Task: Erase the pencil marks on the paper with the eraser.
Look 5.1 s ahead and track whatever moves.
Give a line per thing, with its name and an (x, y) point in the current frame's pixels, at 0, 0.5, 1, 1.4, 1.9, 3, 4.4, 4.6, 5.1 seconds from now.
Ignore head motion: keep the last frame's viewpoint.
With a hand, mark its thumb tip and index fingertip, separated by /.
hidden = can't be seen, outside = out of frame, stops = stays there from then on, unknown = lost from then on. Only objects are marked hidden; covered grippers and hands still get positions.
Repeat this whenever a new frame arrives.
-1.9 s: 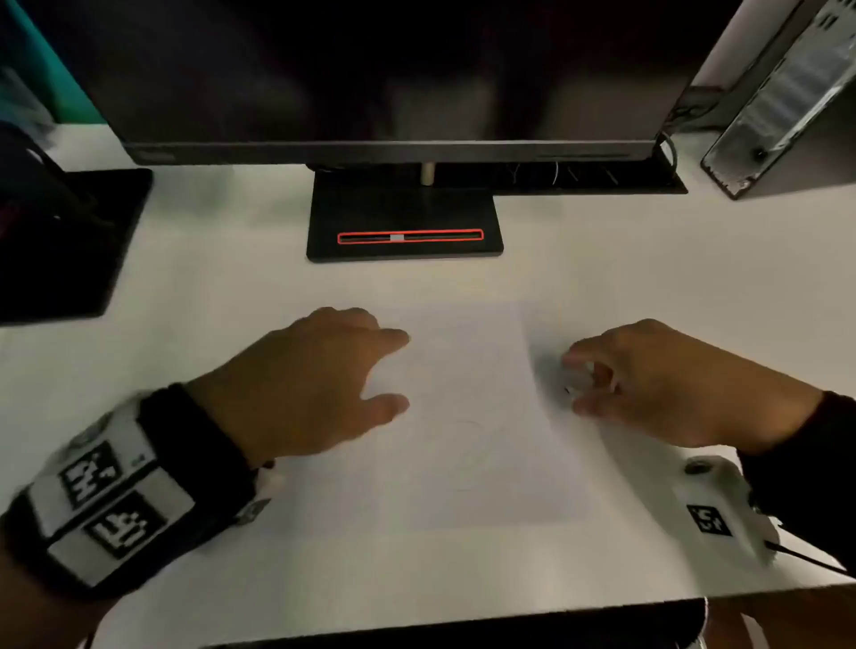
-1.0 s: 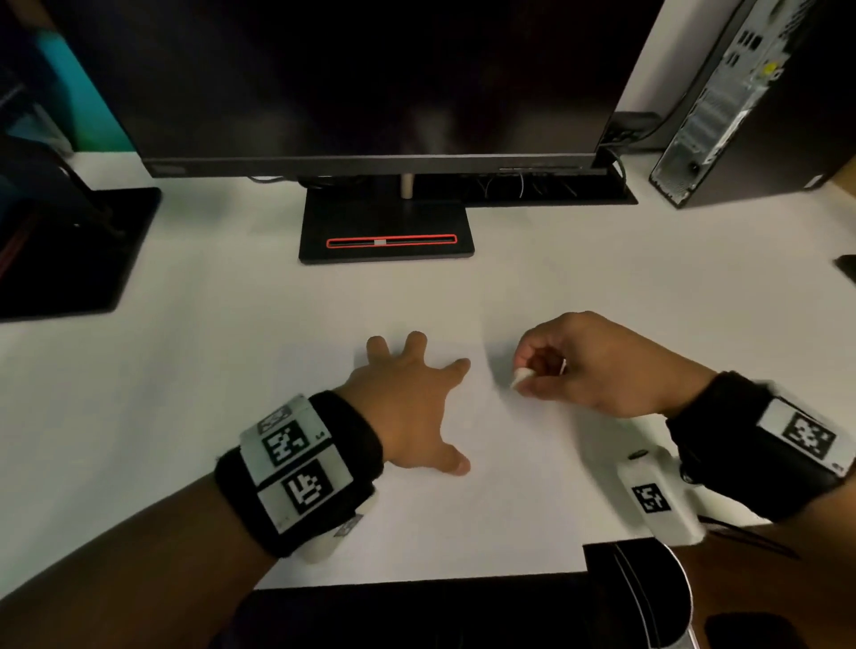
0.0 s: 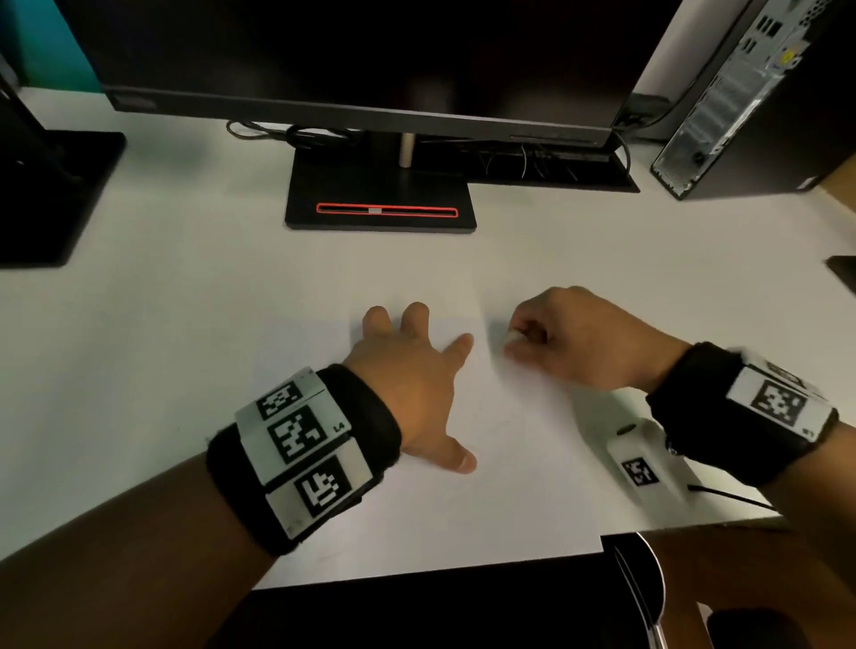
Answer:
small white eraser: (512, 339) (507, 339) (493, 356) (501, 335) (503, 359) (496, 376) (506, 382) (500, 409) (506, 414)
left hand: (475, 463)/(466, 335) (474, 460)/(465, 335) (476, 459)/(467, 333) (474, 461)/(467, 334) (474, 461)/(467, 334) (477, 455)/(470, 338) (477, 454)/(482, 351) stops
right hand: (507, 346)/(530, 353) (503, 344)/(529, 355) (492, 360)/(528, 370) (497, 336)/(544, 349) (500, 359)/(540, 377) (488, 378)/(539, 393) (499, 389)/(555, 402) (494, 407)/(552, 416) (503, 414)/(561, 424)

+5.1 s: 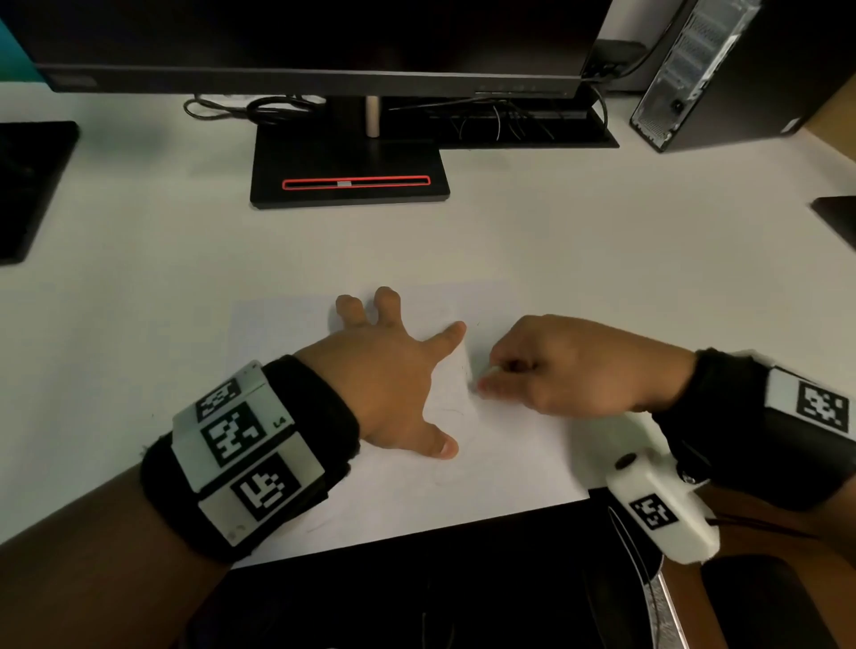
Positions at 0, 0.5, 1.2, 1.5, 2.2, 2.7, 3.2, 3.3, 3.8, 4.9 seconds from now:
small white eraser: (484, 377) (492, 380) (510, 370) (508, 371) (492, 396) (491, 383) (483, 378) (486, 360) (496, 365) (516, 391)
white sheet of paper with pencil marks: (388, 403) (386, 402) (385, 402) (384, 401) (386, 401) (385, 400) (386, 393) (385, 384) stops
left hand: (459, 442)/(459, 315) (456, 441)/(459, 317) (456, 443)/(459, 316) (457, 440)/(460, 316) (461, 486)/(466, 333) (460, 484)/(467, 334) (460, 465)/(463, 321) (461, 451)/(460, 311) stops
right hand: (481, 377)/(539, 382) (489, 381)/(544, 389) (504, 377)/(559, 387) (504, 376)/(560, 388) (482, 400)/(535, 411) (480, 387)/(535, 397) (473, 383)/(531, 390) (473, 367)/(529, 379) (483, 374)/(540, 384) (506, 396)/(566, 405)

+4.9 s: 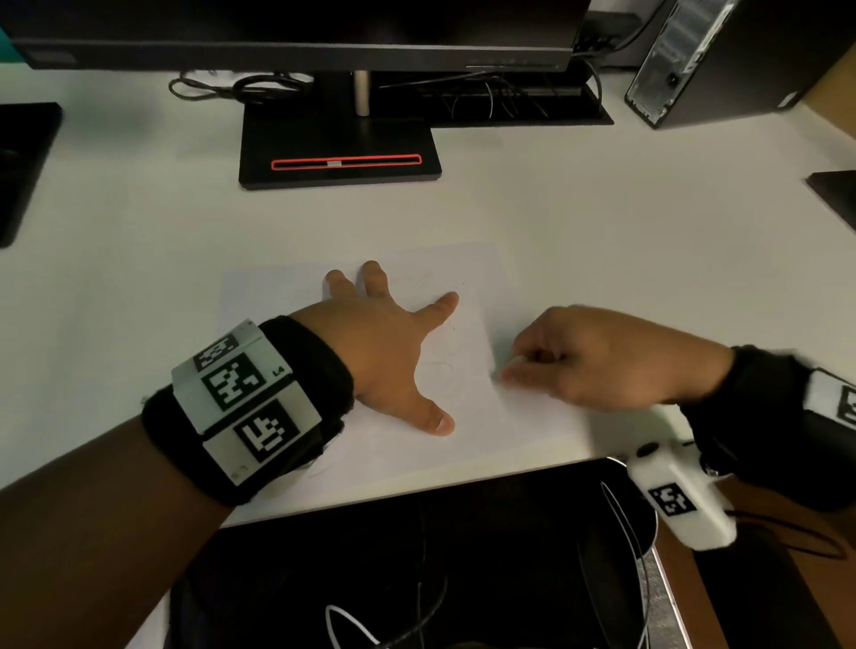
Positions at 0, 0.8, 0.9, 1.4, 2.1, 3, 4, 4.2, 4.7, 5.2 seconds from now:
small white eraser: (508, 367) (483, 396) (493, 352) (482, 374) (484, 359) (478, 349) (452, 375) (462, 334) (464, 335) (450, 342)
white sheet of paper with pencil marks: (379, 360) (377, 355) (372, 347) (373, 340) stops
left hand: (455, 424)/(453, 286) (460, 416)/(451, 280) (459, 406)/(448, 274) (437, 436)/(456, 296) stops
right hand: (499, 372)/(558, 380) (472, 397)/(528, 404) (481, 360)/(537, 367) (474, 372)/(528, 378) (471, 364)/(525, 372) (468, 353)/(523, 361) (444, 371)/(496, 378) (451, 340)/(495, 353) (453, 339)/(502, 350) (444, 342)/(484, 358)

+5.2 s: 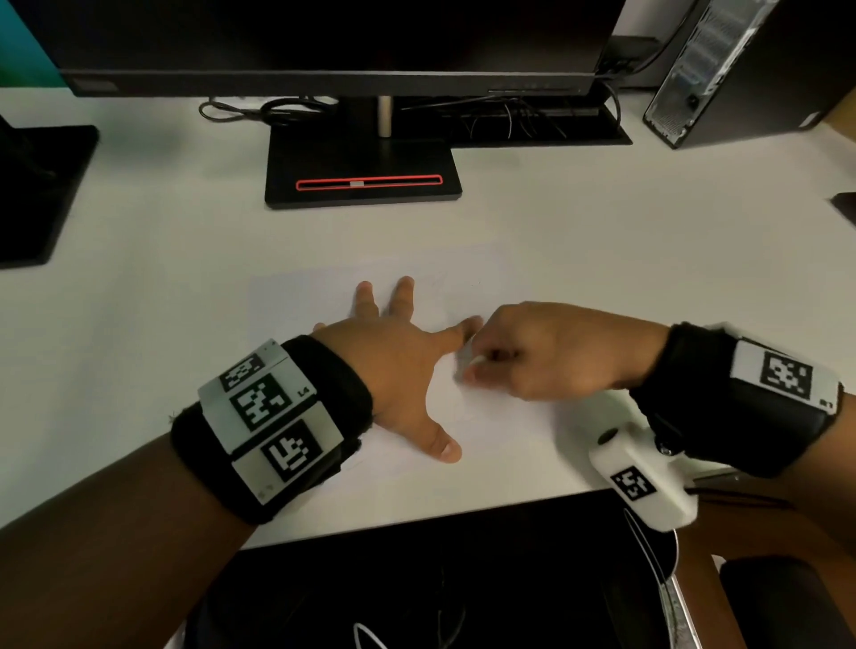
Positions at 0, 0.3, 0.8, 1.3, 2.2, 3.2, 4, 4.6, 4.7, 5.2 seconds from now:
small white eraser: (472, 364) (474, 361) (471, 340) (469, 318) (461, 348) (460, 287) (457, 278) (461, 270) (462, 293) (503, 307)
left hand: (456, 460)/(472, 321) (453, 463)/(458, 301) (451, 463)/(427, 299) (450, 463)/(426, 301) (453, 463)/(416, 298) stops
right hand: (466, 364)/(506, 381) (465, 362)/(522, 367) (464, 344)/(518, 351) (460, 326)/(513, 335) (452, 348)/(505, 352) (450, 292)/(501, 303) (449, 282)/(489, 300) (455, 276)/(496, 294) (457, 293)/(504, 303) (495, 316)/(543, 323)

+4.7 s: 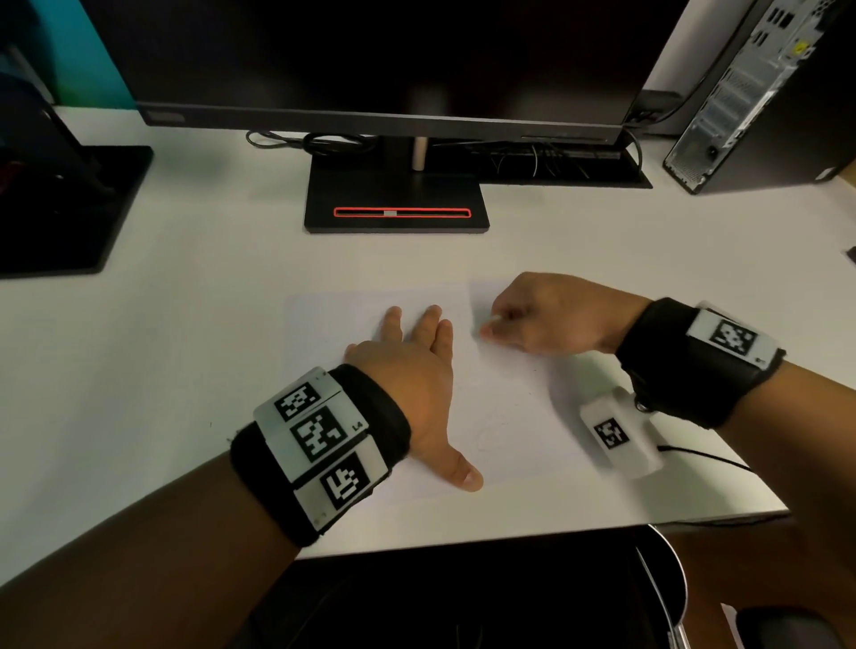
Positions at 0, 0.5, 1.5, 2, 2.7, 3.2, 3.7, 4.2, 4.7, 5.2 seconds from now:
small white eraser: (488, 324) (528, 340) (488, 314) (476, 301) (486, 307) (467, 316) (452, 323) (479, 288) (458, 308) (455, 331)
left hand: (473, 490)/(444, 324) (474, 492)/(443, 325) (475, 490)/(444, 323) (476, 488)/(429, 321) (479, 461)/(432, 325) (453, 395)/(407, 327) (457, 394)/(418, 312) (456, 424)/(420, 312) stops
right hand: (483, 323)/(529, 336) (519, 348)/(566, 358) (486, 315)/(528, 333) (469, 301)/(509, 320) (478, 308)/(516, 325) (458, 314)/(502, 329) (445, 322)/(490, 333) (470, 293)/(504, 311) (451, 308)/(493, 324) (450, 328)/(496, 340)

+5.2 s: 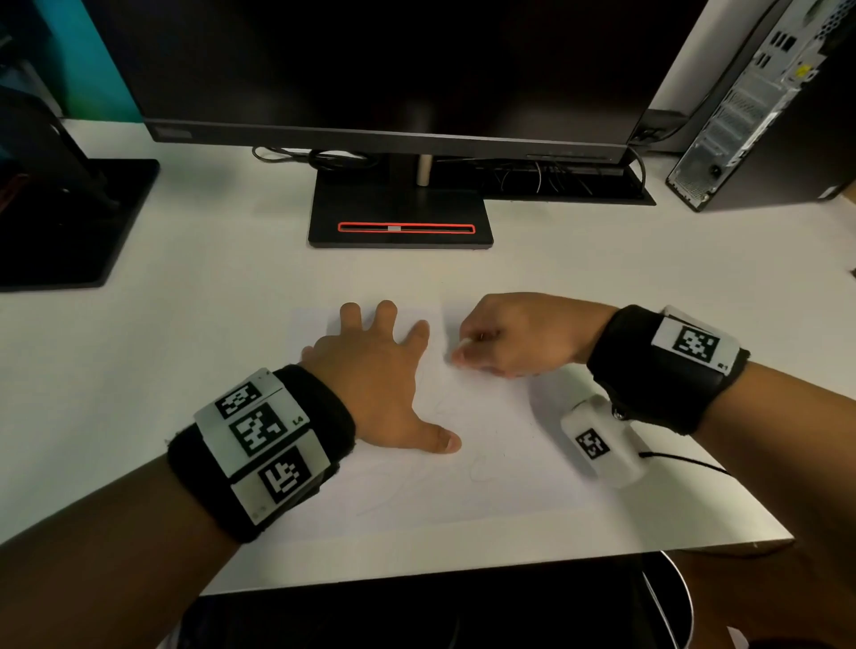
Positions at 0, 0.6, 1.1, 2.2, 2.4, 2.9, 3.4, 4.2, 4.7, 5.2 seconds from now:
small white eraser: (459, 349) (464, 379) (486, 347) (482, 361) (471, 400) (475, 418) (489, 422) (502, 407) (485, 445) (486, 469)
left hand: (458, 445)/(423, 326) (456, 445)/(420, 325) (457, 458)/(422, 338) (436, 484)/(436, 348) stops
right hand: (454, 346)/(500, 359) (458, 378)/(507, 389) (473, 353)/(520, 368) (472, 364)/(519, 373) (462, 399)/(506, 405) (468, 414)/(509, 419) (481, 427)/(527, 434) (488, 415)/(540, 423) (478, 444)/(518, 450) (481, 464)/(519, 470)

